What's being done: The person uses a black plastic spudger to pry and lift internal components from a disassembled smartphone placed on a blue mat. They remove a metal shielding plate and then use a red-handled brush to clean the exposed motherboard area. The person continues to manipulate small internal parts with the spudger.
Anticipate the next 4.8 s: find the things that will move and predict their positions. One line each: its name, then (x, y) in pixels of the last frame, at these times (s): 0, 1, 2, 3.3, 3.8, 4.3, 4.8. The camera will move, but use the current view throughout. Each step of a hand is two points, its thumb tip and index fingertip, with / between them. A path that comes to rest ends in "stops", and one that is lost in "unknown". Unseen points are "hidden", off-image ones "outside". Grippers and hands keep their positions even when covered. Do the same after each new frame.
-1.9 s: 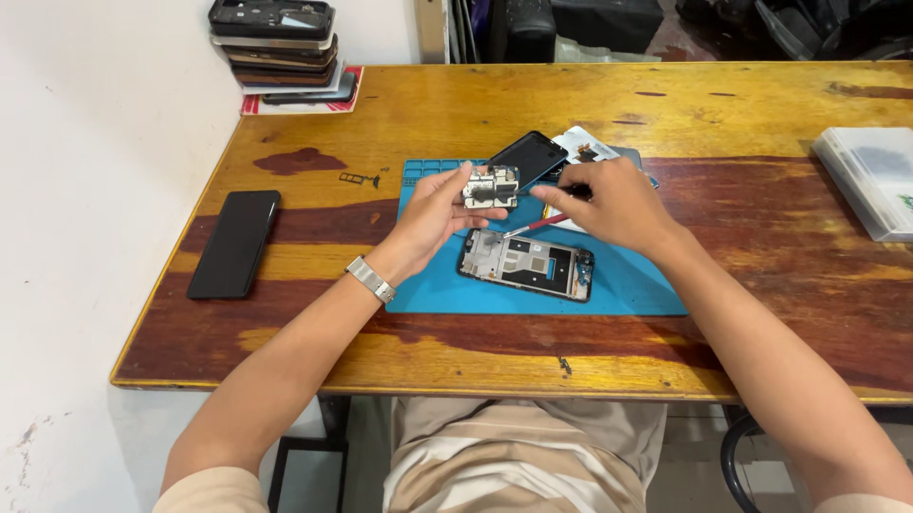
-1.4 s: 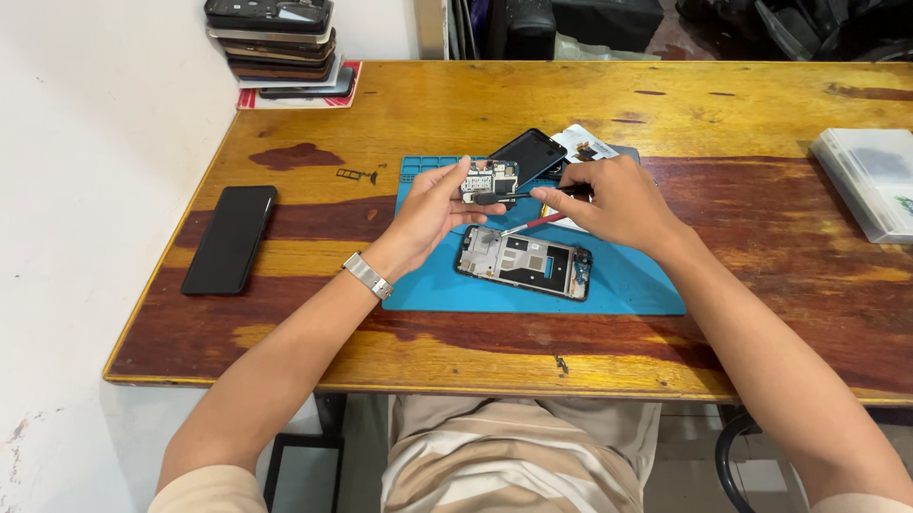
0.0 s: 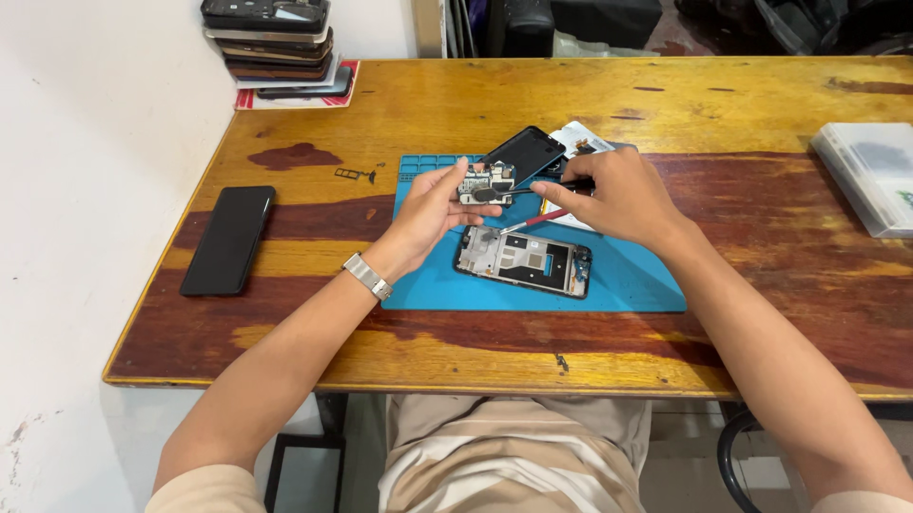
black toothbrush-style cleaning brush: (532, 188) (524, 184) (540, 190) (540, 167) (530, 180) (535, 172) (544, 169)
right hand: (538, 195)/(569, 191) (531, 198)/(553, 207) (549, 190)/(572, 201) (545, 180)/(568, 189) (537, 191)/(557, 193) (541, 184)/(562, 189) (551, 182)/(580, 195)

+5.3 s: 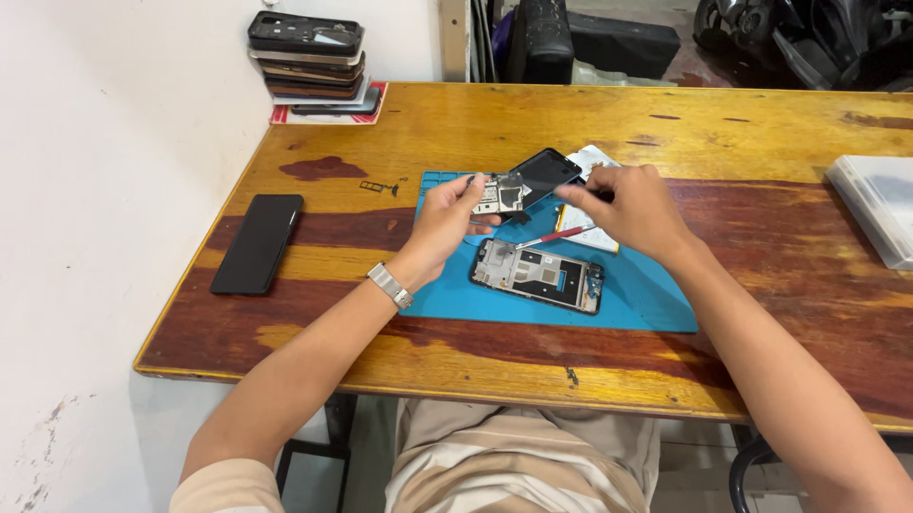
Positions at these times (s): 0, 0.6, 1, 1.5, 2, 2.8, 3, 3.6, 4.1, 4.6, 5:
phone motherboard with metal shields: (498, 194) (496, 193) (498, 194) (499, 194) (505, 176) (495, 182) (497, 183) (498, 187) stops
black toothbrush-style cleaning brush: (556, 188) (556, 193) (554, 194) (556, 185) (578, 182) (564, 191) (563, 191) (561, 187) (560, 186) (571, 180) (587, 168)
left hand: (482, 178)/(500, 188) (483, 178)/(500, 186) (484, 181)/(501, 190) (484, 179)/(501, 195) (497, 183)/(504, 165) (498, 190)/(506, 177) (499, 190)/(506, 174) (502, 196)/(510, 181) (509, 203)/(518, 185) (509, 202)/(517, 182) (508, 195)/(514, 177)
right hand: (562, 201)/(585, 207) (560, 206)/(588, 204) (559, 203)/(587, 205) (563, 199)/(586, 207) (581, 192)/(608, 186) (567, 202)/(595, 198) (566, 200)/(596, 195) (565, 197)/(593, 197) (565, 195)/(597, 197) (571, 187)/(599, 182) (589, 174)/(620, 177)

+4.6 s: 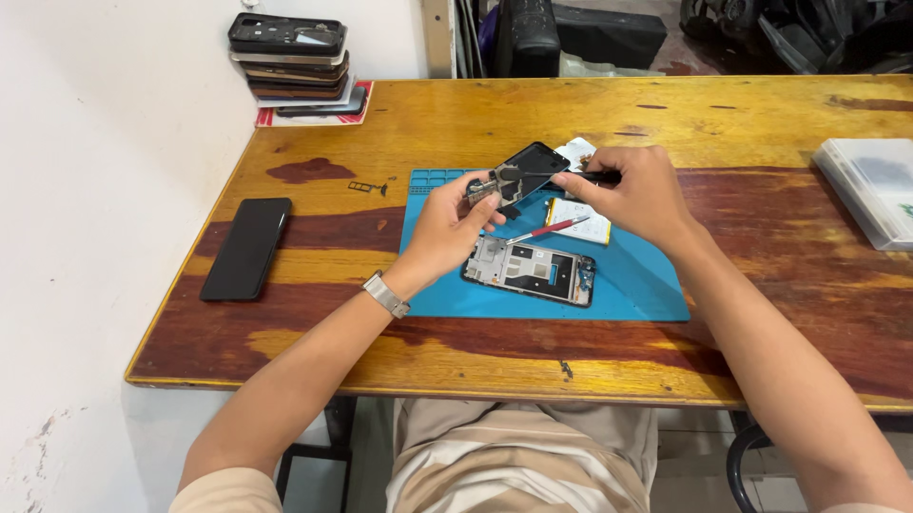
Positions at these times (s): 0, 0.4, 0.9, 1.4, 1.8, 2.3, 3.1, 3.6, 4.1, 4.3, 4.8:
phone motherboard with metal shields: (494, 187) (493, 184) (514, 198) (516, 207) (513, 208) (517, 202) (509, 188) (501, 206) (503, 210) (503, 210) (508, 220)
black toothbrush-style cleaning brush: (558, 175) (574, 163) (576, 156) (609, 168) (601, 175) (567, 172) (547, 168) (548, 198) (547, 189) (545, 196) (547, 197)
left hand: (497, 199)/(505, 179) (495, 193)/(502, 174) (513, 205)/(523, 182) (522, 239)/(526, 183) (515, 229)/(520, 185) (512, 233)/(524, 183) (528, 229)/(488, 139) (506, 243)/(498, 155) (507, 244)/(498, 157) (507, 249)/(497, 155) (510, 255)/(507, 165)
right hand: (558, 182)/(586, 177) (576, 169)/(607, 171) (555, 187)/(567, 191) (553, 213)/(562, 219) (549, 213)/(561, 225) (541, 204)/(542, 220) (570, 158)/(558, 218) (553, 196)/(586, 214) (549, 195)/(587, 203) (551, 200)/(591, 206) (548, 207)/(592, 201)

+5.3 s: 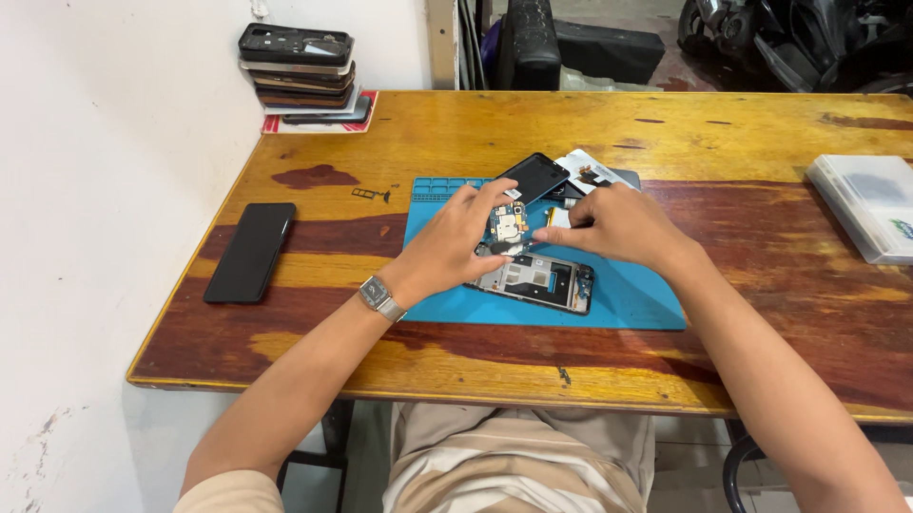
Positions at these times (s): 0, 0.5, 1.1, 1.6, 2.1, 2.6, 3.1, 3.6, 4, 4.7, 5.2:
phone motherboard with metal shields: (508, 227) (510, 226) (498, 215) (507, 222) (492, 191) (506, 218) (501, 205) (497, 200) (495, 196) (493, 191) (506, 208)
black toothbrush-style cleaning brush: (544, 237) (539, 213) (533, 234) (545, 201) (544, 212) (551, 193) (542, 214) (544, 218) (537, 217) (565, 200) (568, 188)
left hand: (508, 264)/(513, 183) (509, 262)/(513, 180) (498, 250)/(505, 174) (506, 257)/(511, 181) (495, 231)/(486, 153) (510, 251)/(508, 169) (507, 243)/(504, 158) (503, 238)/(490, 166) (498, 233)/(484, 164) (497, 226)/(466, 180) (507, 243)/(485, 197)
right hand: (543, 239)/(583, 242) (541, 219)/(575, 214) (535, 241)/(571, 237) (545, 208)/(590, 204) (548, 221)/(581, 206) (553, 198)/(588, 187) (546, 218)/(581, 216) (548, 223)/(582, 226) (544, 222)/(580, 228) (567, 204)/(600, 209) (568, 191)/(595, 195)

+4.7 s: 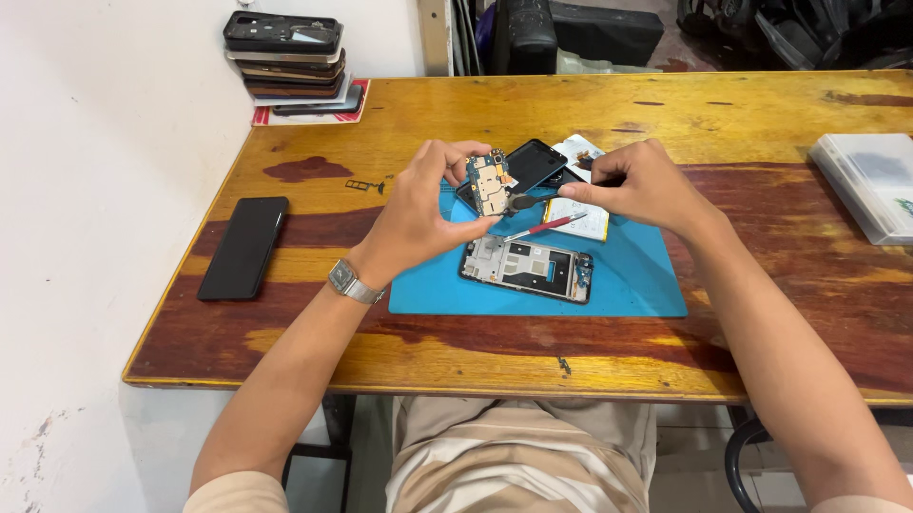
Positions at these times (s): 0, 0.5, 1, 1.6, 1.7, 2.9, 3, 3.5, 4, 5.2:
phone motherboard with metal shields: (489, 184) (503, 200) (507, 209) (498, 214) (498, 210) (500, 209) (500, 210) (501, 212) (494, 187) (505, 208)
black toothbrush-style cleaning brush: (564, 192) (566, 180) (560, 183) (534, 204) (532, 210) (551, 201) (536, 215) (533, 227) (553, 203) (549, 193)
left hand: (494, 220)/(462, 172) (504, 236)/(482, 190) (506, 245)/(481, 186) (503, 246)/(489, 183) (502, 243)/(487, 179) (499, 242)/(489, 195) (497, 244)/(490, 195) (495, 250)/(494, 198) (495, 224)/(473, 172) (503, 242)/(487, 196)
right hand: (565, 196)/(598, 201) (566, 183)/(594, 187) (558, 185)/(589, 196) (539, 206)/(573, 209) (539, 211)/(573, 213) (553, 202)/(584, 207) (542, 217)/(571, 218) (540, 228)/(573, 230) (554, 205)/(585, 218) (553, 196)/(583, 207)

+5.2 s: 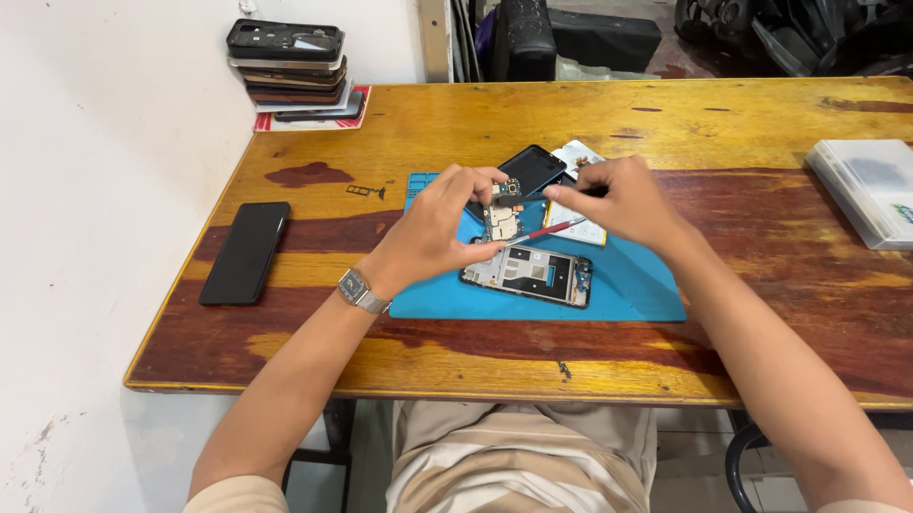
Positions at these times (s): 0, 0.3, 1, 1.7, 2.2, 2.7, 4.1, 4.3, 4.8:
black toothbrush-style cleaning brush: (546, 195) (543, 200) (547, 208) (544, 214) (553, 213) (553, 211) (551, 190) (549, 207) (549, 212)
left hand: (501, 245)/(485, 199) (500, 249)/(488, 203) (495, 249)/(485, 203) (490, 243)/(482, 200) (495, 247)/(483, 198) (495, 248)/(499, 187) (492, 253)/(488, 205) (495, 252)/(494, 207) (498, 255)/(506, 195)

